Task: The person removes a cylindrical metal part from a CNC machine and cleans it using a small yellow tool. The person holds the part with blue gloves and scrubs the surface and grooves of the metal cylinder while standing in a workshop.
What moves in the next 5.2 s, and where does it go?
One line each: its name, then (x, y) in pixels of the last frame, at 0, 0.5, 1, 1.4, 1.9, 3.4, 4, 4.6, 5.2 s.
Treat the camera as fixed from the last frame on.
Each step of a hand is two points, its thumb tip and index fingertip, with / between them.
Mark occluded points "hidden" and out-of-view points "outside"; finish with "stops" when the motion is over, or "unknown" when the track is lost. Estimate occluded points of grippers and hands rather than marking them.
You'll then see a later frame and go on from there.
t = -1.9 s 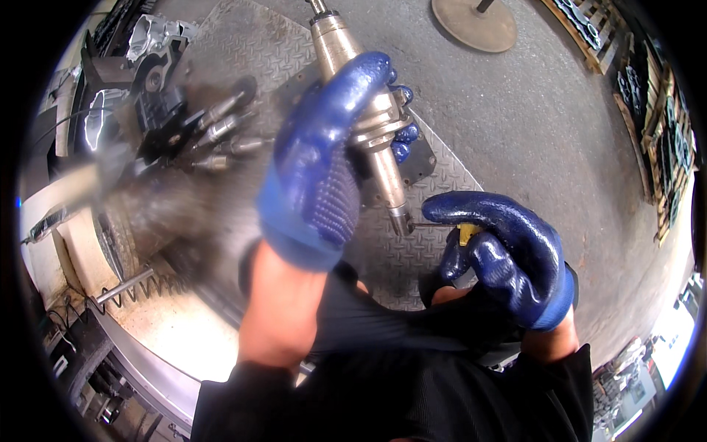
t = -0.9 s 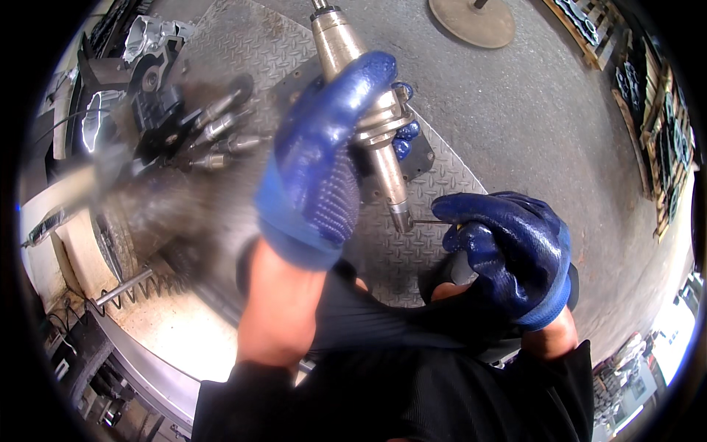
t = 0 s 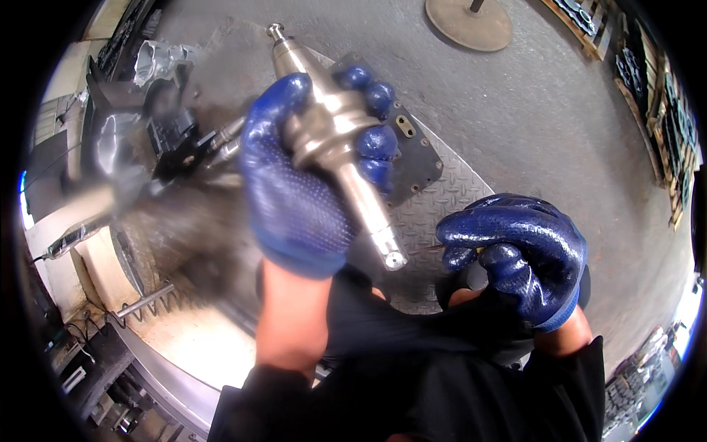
steel tapered CNC tool holder: (333, 137) (336, 141) (343, 140) (350, 140) (348, 136) (366, 141) stops
small yellow-handled key wrench: (455, 246) (463, 249) (464, 254) (442, 256) (456, 239) (438, 229) (458, 230) (459, 238) (461, 240)
left hand: (289, 93)/(313, 107) (310, 86)/(332, 100) (291, 97)/(344, 89) (318, 88)/(377, 95) (287, 129)/(324, 119) (307, 155)/(309, 107) (316, 157)/(334, 122) (298, 172)/(311, 122) (297, 171)/(310, 124)
right hand: (483, 258)/(452, 226) (480, 260)/(447, 233) (486, 275)/(450, 233) (468, 284)/(449, 247) (479, 275)/(456, 218) (462, 278)/(449, 218) (462, 261)/(442, 205) (466, 261)/(439, 206) (464, 274)/(446, 211)

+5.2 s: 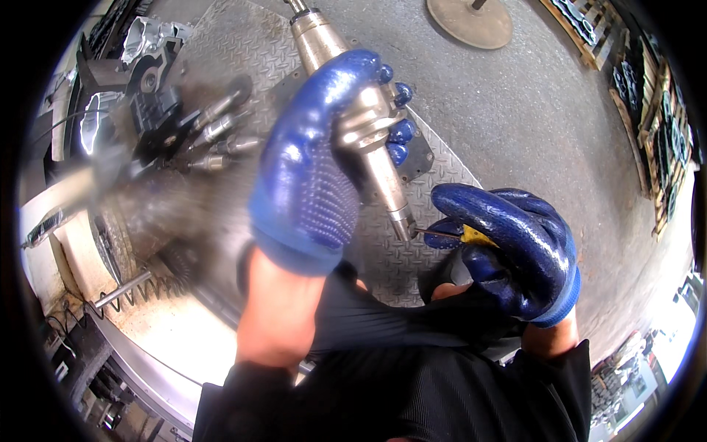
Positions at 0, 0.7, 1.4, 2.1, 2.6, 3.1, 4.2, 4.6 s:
small yellow-handled key wrench: (465, 235) (448, 239) (462, 227) (461, 228) (461, 227) (463, 239) (458, 219) (420, 225)
left hand: (289, 151)/(305, 102) (293, 150)/(306, 103) (295, 149)/(309, 105) (296, 151)/(311, 106) (337, 156)/(335, 95) (305, 148)/(319, 106) (324, 173)/(316, 97) (300, 125)/(319, 97)
right hand: (465, 271)/(452, 204) (469, 268)/(451, 219) (452, 268)/(454, 201) (464, 261)/(453, 209) (476, 255)/(456, 206) (457, 269)/(458, 212) (474, 231)/(454, 208) (439, 272)/(438, 235)

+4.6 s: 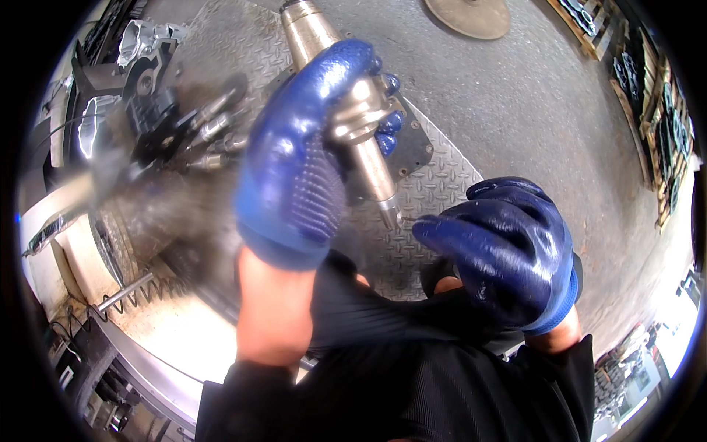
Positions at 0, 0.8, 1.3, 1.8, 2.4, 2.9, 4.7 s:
steel tapered CNC tool holder: (356, 113) (356, 117) (346, 97) (339, 106) (300, 118) (291, 117) (318, 123)
small yellow-handled key wrench: (413, 220) (450, 212) (447, 215) (454, 227) (446, 221) (442, 248) (450, 252)
left hand: (286, 122)/(307, 92) (305, 124)/(313, 77) (336, 145)/(331, 71) (322, 147)/(334, 68) (230, 83)/(294, 53) (221, 78)/(327, 37) (237, 117)/(290, 70)
right hand: (435, 268)/(432, 230) (453, 263)/(466, 221) (448, 218)/(446, 233) (460, 216)/(450, 246) (455, 246)/(451, 210) (453, 275)/(445, 227) (456, 275)/(454, 230)

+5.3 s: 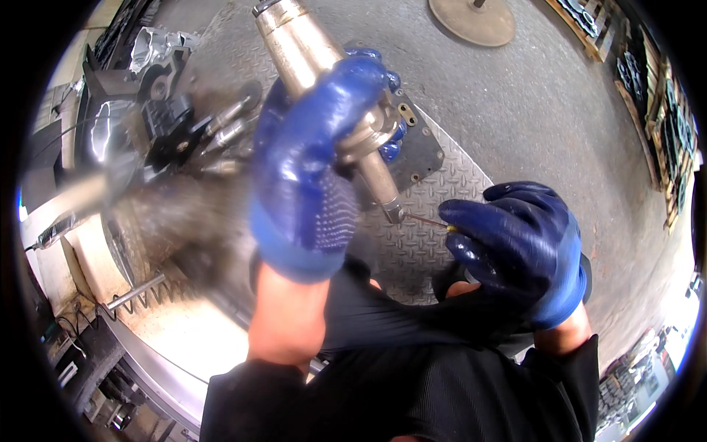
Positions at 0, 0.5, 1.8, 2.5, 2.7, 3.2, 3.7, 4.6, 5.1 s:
steel tapered CNC tool holder: (356, 127) (353, 122) (364, 129) (367, 129) (369, 125) (363, 119) (318, 112) (384, 115) (425, 134)
small yellow-handled key wrench: (450, 227) (443, 214) (454, 224) (460, 228) (464, 225) (461, 219) (468, 207) (440, 236) (431, 270)
left hand: (322, 127)/(305, 70) (332, 134)/(290, 66) (337, 129)/(329, 78) (350, 140)/(322, 71) (358, 142)/(322, 69) (373, 144)/(307, 60) (257, 84)/(314, 64) (332, 102)/(374, 78) (355, 120)/(403, 84)
right hand: (456, 257)/(455, 218) (448, 259)/(448, 218) (469, 227)/(438, 205) (442, 278)/(445, 200) (444, 280)/(445, 202) (461, 264)/(445, 196) (489, 216)/(464, 179) (464, 231)/(443, 204) (467, 248)/(433, 260)

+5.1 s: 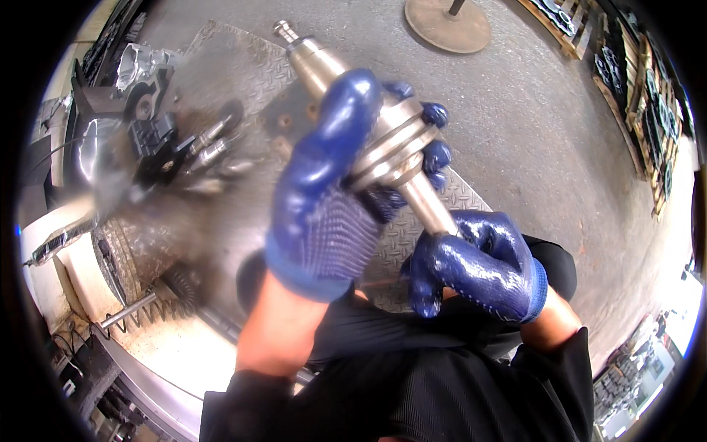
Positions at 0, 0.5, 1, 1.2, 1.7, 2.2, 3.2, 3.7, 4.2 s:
steel tapered CNC tool holder: (389, 147) (319, 123) (316, 118) (320, 118) (320, 117) (361, 133) (300, 120) (302, 119) (313, 115)
small yellow-handled key wrench: (402, 276) (440, 211) (408, 244) (447, 233) (439, 207) (427, 230) (449, 212) stops
left hand: (321, 139)/(368, 100) (261, 103)/(320, 84) (251, 140)/(288, 119) (252, 144)/(285, 121) (269, 152)/(293, 114) (336, 142)/(369, 107) (246, 143)/(271, 115) (252, 125)/(266, 95) (274, 122)/(289, 91)
right hand: (434, 253)/(405, 266) (456, 238)/(448, 219) (449, 264)/(420, 258) (466, 242)/(432, 208) (453, 217)/(426, 188) (409, 246)/(402, 219) (466, 226)/(447, 182) (463, 219)/(445, 178) (465, 219)/(445, 180)

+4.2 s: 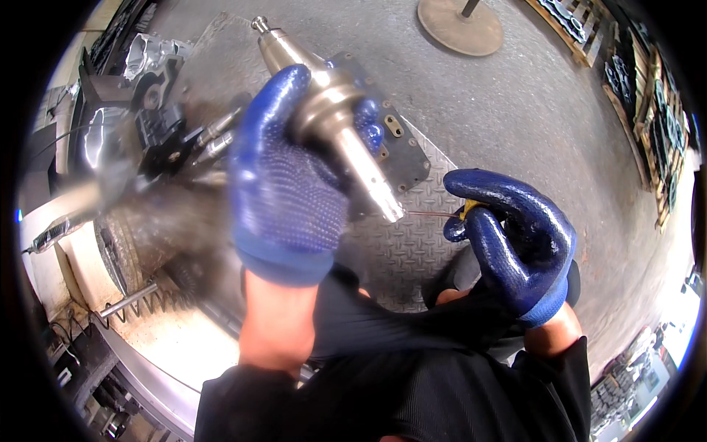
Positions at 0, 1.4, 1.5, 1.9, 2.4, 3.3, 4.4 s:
steel tapered CNC tool holder: (328, 110) (336, 125) (337, 126) (356, 134) (370, 148) (362, 142) (360, 139)
small yellow-handled key wrench: (463, 211) (436, 233) (435, 235) (416, 243) (396, 249) (435, 237) (437, 239)
left hand: (288, 116)/(304, 86) (293, 146)/(309, 110) (298, 153)/(316, 112) (327, 139)/(335, 107) (335, 150)/(360, 121) (316, 150)/(346, 131) (321, 153)/(341, 122)
right hand: (477, 222)/(459, 182) (447, 242)/(430, 208) (443, 244)/(428, 211) (419, 295)/(417, 231) (439, 277)/(410, 241) (447, 272)/(445, 223) (453, 257)/(446, 217)

